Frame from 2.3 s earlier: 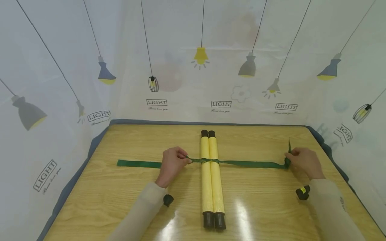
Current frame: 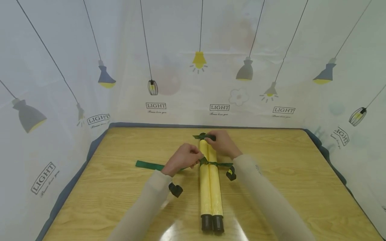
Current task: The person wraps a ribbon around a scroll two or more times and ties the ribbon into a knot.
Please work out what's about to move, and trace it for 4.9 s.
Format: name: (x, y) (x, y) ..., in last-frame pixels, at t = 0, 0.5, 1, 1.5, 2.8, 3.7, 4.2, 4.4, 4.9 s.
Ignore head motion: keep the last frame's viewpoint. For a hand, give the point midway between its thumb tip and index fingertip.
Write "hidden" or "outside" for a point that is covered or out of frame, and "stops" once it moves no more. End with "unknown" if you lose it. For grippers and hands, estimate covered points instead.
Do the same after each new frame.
left hand: (203, 155) (201, 155) (202, 153) (206, 152) (198, 145) (196, 148) (191, 150) (192, 154) (202, 167)
right hand: (205, 138) (198, 140) (205, 143) (204, 152) (206, 153) (208, 151) (210, 150) stops

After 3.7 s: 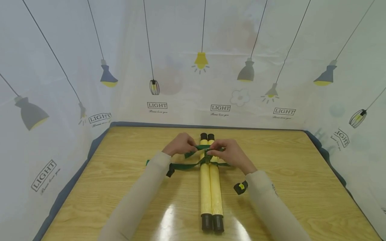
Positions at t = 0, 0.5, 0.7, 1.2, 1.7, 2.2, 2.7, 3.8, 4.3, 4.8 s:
left hand: (197, 148) (192, 150) (193, 154) (203, 167) (217, 173) (216, 175) (204, 151) (206, 150) (204, 150) (201, 149)
right hand: (209, 151) (211, 150) (211, 149) (211, 148) (211, 148) (211, 149) (209, 148) (210, 150) (217, 170) (221, 171)

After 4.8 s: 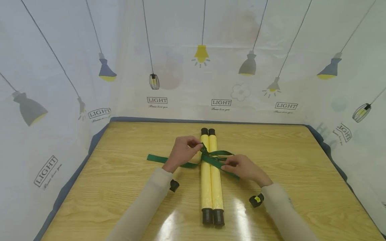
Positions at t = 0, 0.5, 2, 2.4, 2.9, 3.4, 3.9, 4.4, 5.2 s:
green ribbon: (206, 157) (205, 157) (206, 159) (213, 164) (211, 164) (212, 162) (215, 156) stops
left hand: (202, 144) (197, 143) (198, 141) (214, 159) (211, 161) (212, 160) (212, 153) (211, 150) (210, 149)
right hand: (222, 167) (235, 172) (240, 159) (230, 153) (214, 152) stops

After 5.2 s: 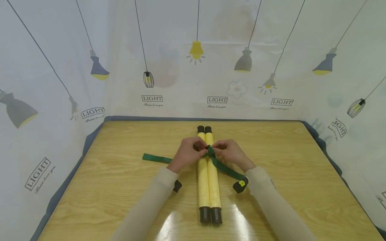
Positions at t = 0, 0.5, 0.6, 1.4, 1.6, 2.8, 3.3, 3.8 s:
left hand: (206, 147) (197, 144) (197, 147) (190, 142) (191, 143) (186, 150) (183, 153) unknown
right hand: (210, 148) (211, 148) (211, 148) (224, 146) (228, 148) (238, 153) (243, 155) unknown

